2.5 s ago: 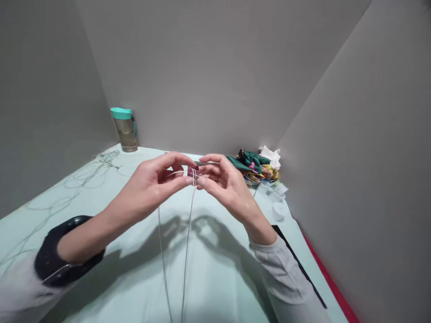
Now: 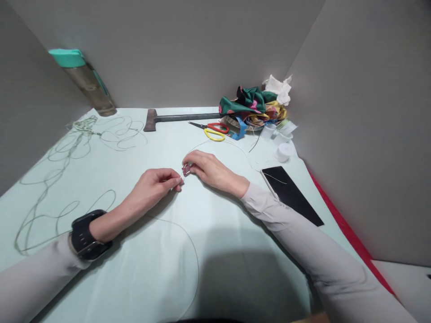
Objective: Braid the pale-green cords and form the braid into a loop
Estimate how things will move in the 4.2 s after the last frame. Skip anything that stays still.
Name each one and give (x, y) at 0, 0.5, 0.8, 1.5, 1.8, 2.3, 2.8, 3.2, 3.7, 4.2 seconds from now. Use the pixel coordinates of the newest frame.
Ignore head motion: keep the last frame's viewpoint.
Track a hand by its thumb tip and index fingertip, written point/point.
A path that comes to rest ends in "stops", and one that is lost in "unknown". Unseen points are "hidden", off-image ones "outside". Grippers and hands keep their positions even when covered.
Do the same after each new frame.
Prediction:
small pink binder clip: (186, 170) (177, 180) (177, 180) (182, 148) (187, 161) (182, 163) (183, 165) (183, 161) (187, 160) (184, 169)
pale-green cord: (176, 191) (182, 206) (180, 215) (188, 194) (194, 193) (192, 199) (194, 207) (192, 199) (194, 196) (196, 201)
left hand: (187, 180)/(184, 187) (184, 216)/(185, 224) (183, 227)/(183, 234) (189, 212)/(192, 223) (191, 219)/(192, 230) (192, 221)/(193, 232) (193, 227)/(193, 239) (193, 227)/(192, 240) (193, 226)/(193, 237) (194, 226)/(193, 237)
right hand: (192, 167)/(184, 170) (199, 176)/(184, 161) (195, 175)/(185, 158) (183, 147)/(181, 153) (189, 159)/(187, 168) (185, 160)/(185, 167) (186, 168)/(185, 171) (184, 161)/(185, 169) (185, 161)/(187, 167) (184, 171)/(191, 181)

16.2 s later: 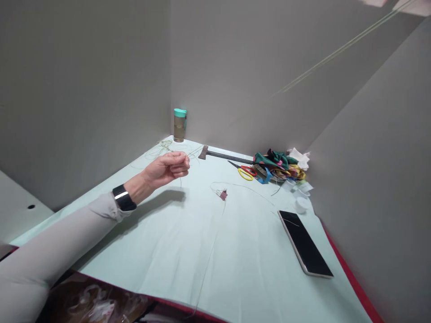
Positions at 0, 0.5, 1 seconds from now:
long pale-green cord: (290, 87) (293, 134) (298, 194)
left hand: (187, 153)/(183, 160) (214, 190)/(211, 189) (269, 167)/(271, 172)

